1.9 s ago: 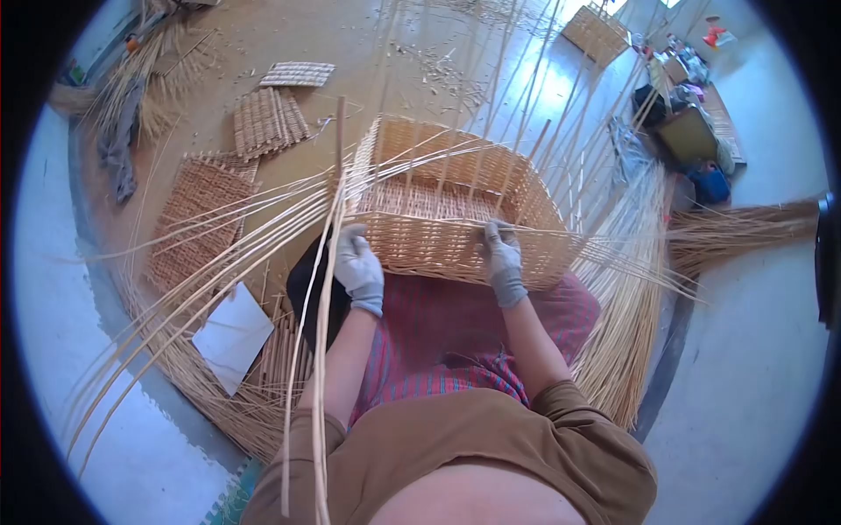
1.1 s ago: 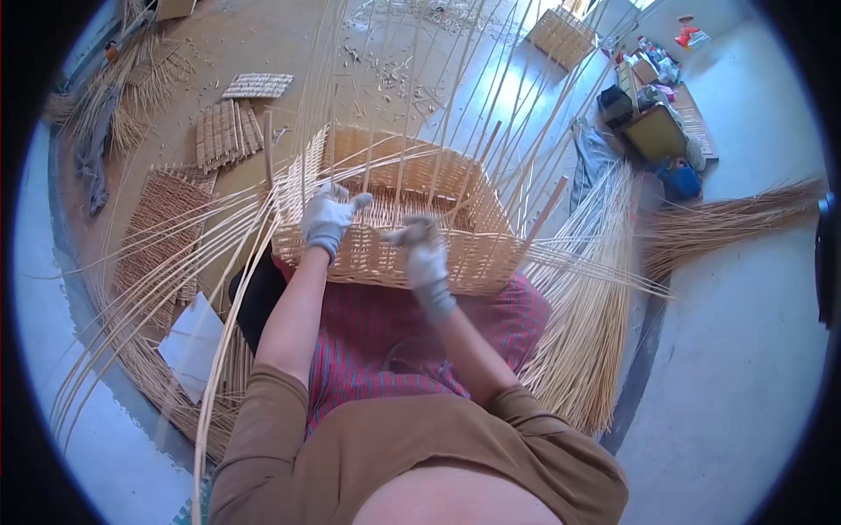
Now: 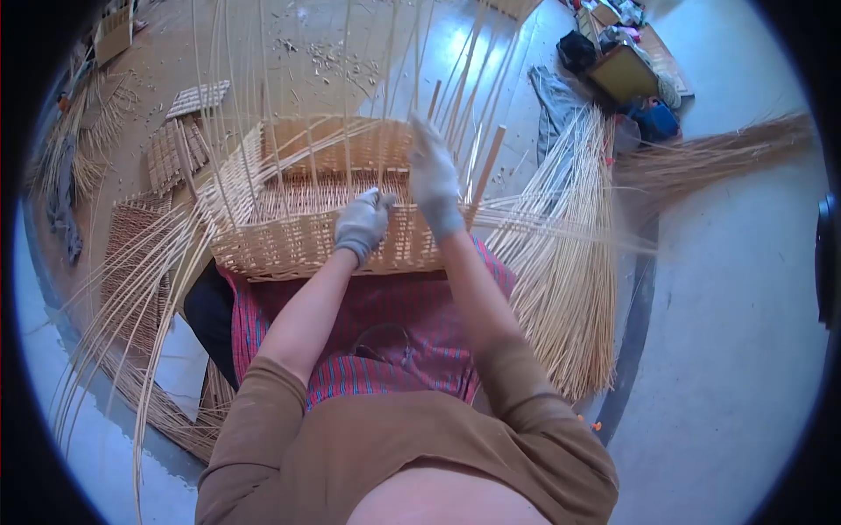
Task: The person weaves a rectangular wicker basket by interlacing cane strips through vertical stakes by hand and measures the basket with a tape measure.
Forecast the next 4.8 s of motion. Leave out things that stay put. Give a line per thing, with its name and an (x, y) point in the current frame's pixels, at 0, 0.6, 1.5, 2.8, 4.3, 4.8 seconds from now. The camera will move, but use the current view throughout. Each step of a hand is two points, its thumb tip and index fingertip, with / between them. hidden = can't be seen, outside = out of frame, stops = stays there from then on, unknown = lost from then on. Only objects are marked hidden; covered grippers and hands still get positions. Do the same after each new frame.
rectangular wicker basket: (335, 206) (346, 202) (304, 213) (308, 201) (338, 202) (373, 211)
thin cane strip: (414, 131) (531, 213) hidden hidden hidden hidden
thin cane strip: hidden hidden (154, 356) (325, 212) (402, 201) hidden
left hand: (393, 200)/(386, 209) (426, 225)/(457, 194) (193, 268)/(188, 250) (254, 219)/(248, 208) (310, 210)/(302, 213) (366, 206)/(363, 209)
right hand: (420, 139)/(435, 107) (508, 147)/(532, 121) (168, 351)/(137, 340) (329, 208)/(324, 201) (396, 187)/(402, 172) (429, 202)/(435, 193)

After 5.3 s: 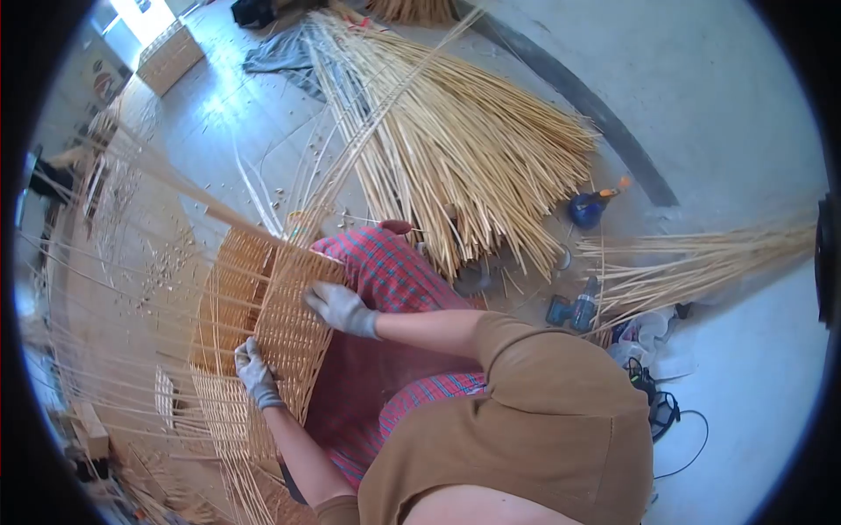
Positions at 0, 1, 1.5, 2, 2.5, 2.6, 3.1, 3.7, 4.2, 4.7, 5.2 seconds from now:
rectangular wicker basket: (263, 335) (274, 342) (269, 339) (273, 342) (258, 367) (260, 361) (262, 359) (256, 389) (256, 389) (245, 389) (254, 356)
thin cane strip: hidden hidden hidden hidden (287, 246) (286, 239) (310, 223) hidden hidden hidden hidden
thin cane strip: hidden hidden hidden hidden hidden hidden hidden outside outside (228, 398) (235, 454)
left hand: (249, 337)/(255, 345) (264, 358)/(242, 352) (383, 391)/(381, 384) (372, 389)/(370, 385) (254, 321)/(245, 311) (259, 299)/(259, 292) (264, 286)/(262, 284) (268, 503)/(268, 503) (276, 506)/(253, 509) (254, 492)/(247, 495) (250, 450)/(246, 451)
right hand: (307, 302)/(307, 298) (324, 315)/(330, 307) (329, 314)/(333, 327) (340, 323)/(344, 336) (284, 251)/(282, 244) (276, 242)/(273, 232) (301, 232)/(299, 222) (282, 358)/(262, 346) outside (228, 412)/(232, 410) (226, 452)/(217, 451)

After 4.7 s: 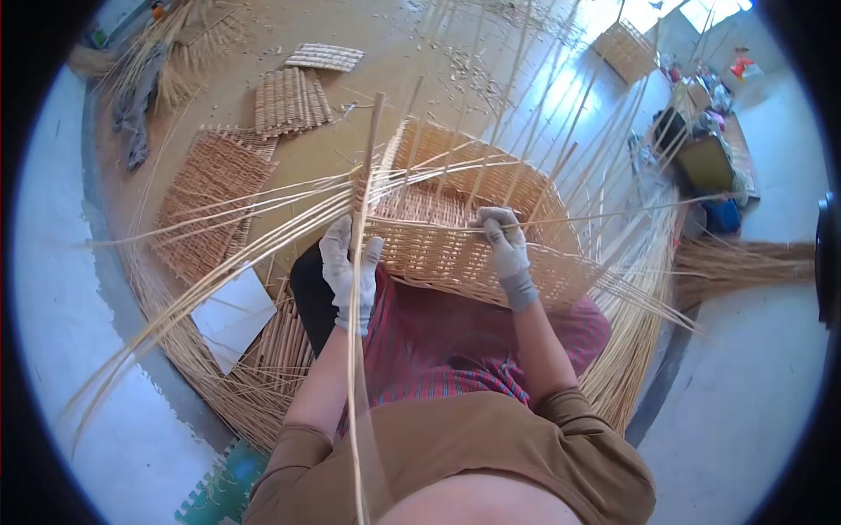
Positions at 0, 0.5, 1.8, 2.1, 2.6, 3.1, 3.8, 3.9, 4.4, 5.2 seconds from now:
rectangular wicker basket: (467, 217) (470, 212) (477, 225) (479, 224) (477, 224) (472, 223) (488, 229) (482, 227) (494, 235) (519, 245)
thin cane strip: (513, 224) (458, 229) (537, 245) (489, 139) (541, 245) (549, 171) (613, 280) (626, 284) (639, 289) hidden
left hand: (369, 236)/(344, 217) (393, 217)/(374, 203) (436, 230)/(428, 218) (447, 209)/(438, 219) (472, 207)/(445, 197) (507, 230)/(491, 228) (557, 259)/(578, 249) (572, 267)/(596, 255) (604, 282)/(621, 267) (631, 227)/(629, 218)
right hand: (491, 218)/(482, 218) (455, 214)/(455, 201) (510, 240)/(523, 224) (483, 157)/(500, 116) (532, 245)/(530, 237) (557, 208)/(566, 182) (607, 269)/(622, 263) (619, 267)/(635, 258) (652, 275)/(652, 266) (610, 262)/(614, 261)

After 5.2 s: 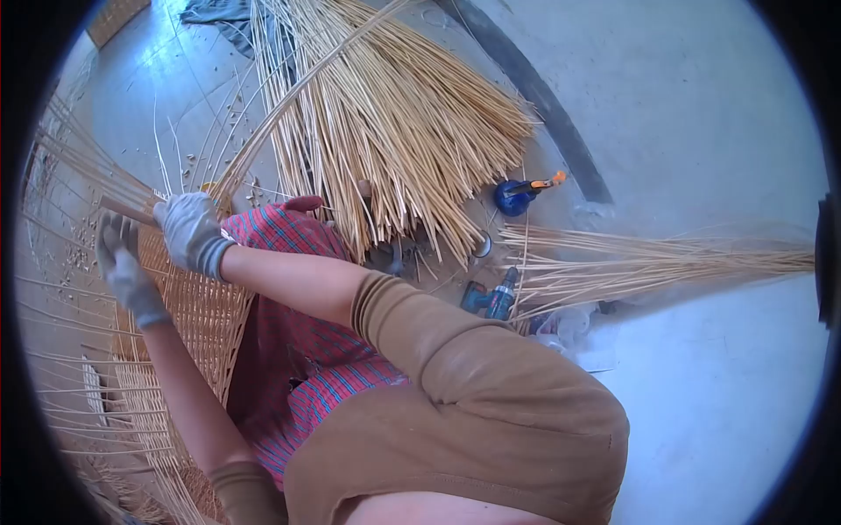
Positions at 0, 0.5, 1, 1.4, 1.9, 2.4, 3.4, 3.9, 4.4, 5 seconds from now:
rectangular wicker basket: (177, 328) (181, 335) (182, 338) (186, 343) (181, 346) (166, 371) (162, 372) (171, 351) (157, 383) (158, 386)
thin cane strip: hidden hidden hidden hidden hidden hidden (133, 458) (145, 466) (169, 395) (133, 396)
left hand: (115, 228)/(115, 212) (175, 390)/(167, 383) (191, 452)/(192, 453) (204, 459)/(199, 460) (211, 453)/(203, 455) (193, 462)/(187, 464) (198, 458)/(181, 459) (198, 454)/(186, 457) (186, 462)/(186, 458) (170, 436)/(152, 433)
right hand: (170, 233)/(172, 219) (168, 233)/(176, 218) (163, 243)/(169, 217) (173, 236)/(164, 208) (179, 239)/(171, 215) (181, 437)/(165, 424) (134, 466)/(133, 453) (135, 454)/(135, 454) (167, 400)/(166, 398) (145, 409)/(123, 394)

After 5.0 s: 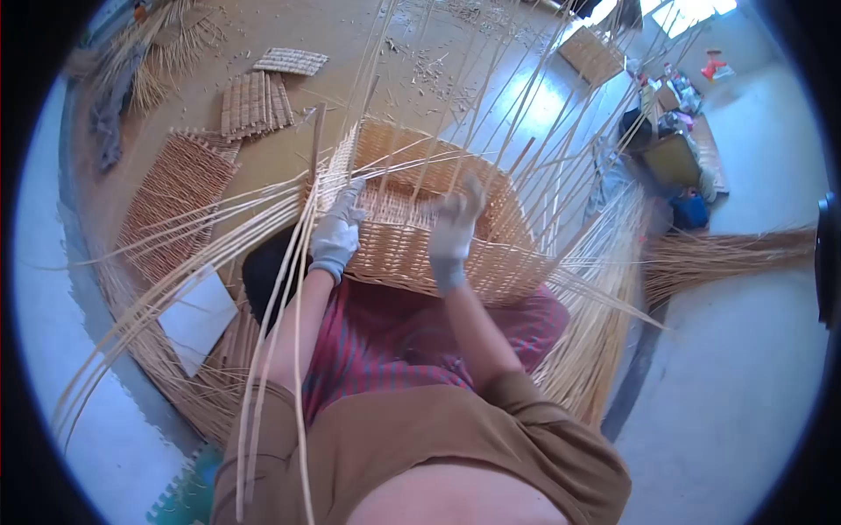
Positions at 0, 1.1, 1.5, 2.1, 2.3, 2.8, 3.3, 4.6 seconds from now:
rectangular wicker basket: (427, 217) (437, 221) (442, 220) (414, 228) (414, 228) (435, 224) (420, 217) (425, 220)
thin cane strip: (453, 199) (558, 261) (572, 283) hidden hidden hidden hidden hidden
thin cane strip: hidden hidden hidden (261, 236) (255, 300) (299, 330) (437, 222) (455, 240)
left hand: (362, 213)/(363, 186) (500, 263)/(526, 246) (500, 265)/(526, 247) (281, 220)/(271, 217) (291, 239)/(286, 236) (306, 210)/(294, 183) (319, 220)/(292, 213) (356, 223)/(357, 211)
right hand: (435, 209)/(452, 184) (551, 249)/(555, 234) (568, 273)/(570, 258) (385, 281)/(378, 271) (295, 302)/(285, 285) (302, 332)/(314, 323) (407, 220)/(406, 212) (446, 239)/(447, 232)

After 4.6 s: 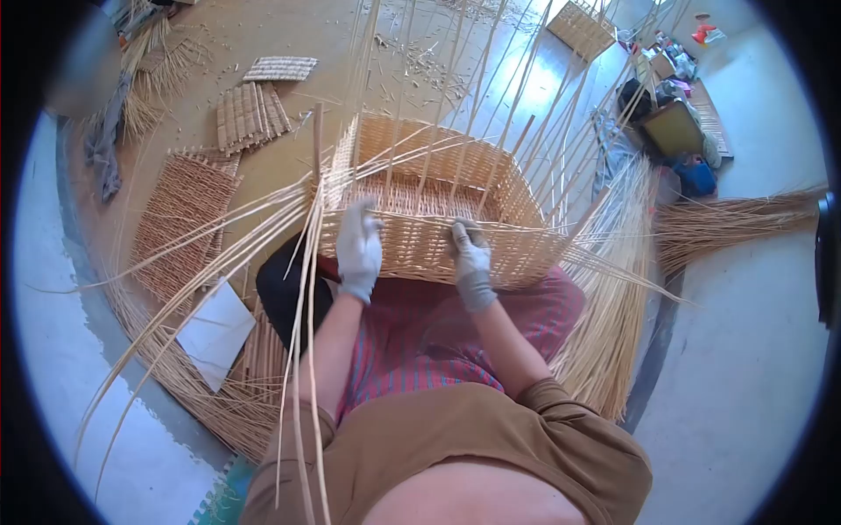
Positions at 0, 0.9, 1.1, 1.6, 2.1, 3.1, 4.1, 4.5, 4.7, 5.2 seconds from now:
thin cane strip: (467, 224) (541, 235) (547, 164) hidden hidden hidden hidden hidden hidden hidden
thin cane strip: hidden hidden hidden hidden hidden (311, 303) (477, 195) (530, 222) (559, 194) (593, 246)
left hand: (366, 217)/(365, 205) (466, 233)/(472, 212) (496, 240)/(523, 223) (532, 245)/(562, 228) (331, 219)/(313, 223) (336, 245)/(313, 225) (404, 235)/(425, 205) (453, 230)/(482, 211) (466, 234)/(495, 215) (520, 236)/(540, 218)
right hand: (457, 224)/(457, 217) (538, 223)/(546, 212) (548, 198)/(556, 184) (606, 207)/(628, 192) (498, 235)/(501, 217) (346, 310)/(323, 305) (469, 189)/(478, 162) (518, 210)/(533, 192) (552, 202)/(568, 184) (586, 242)/(599, 224)

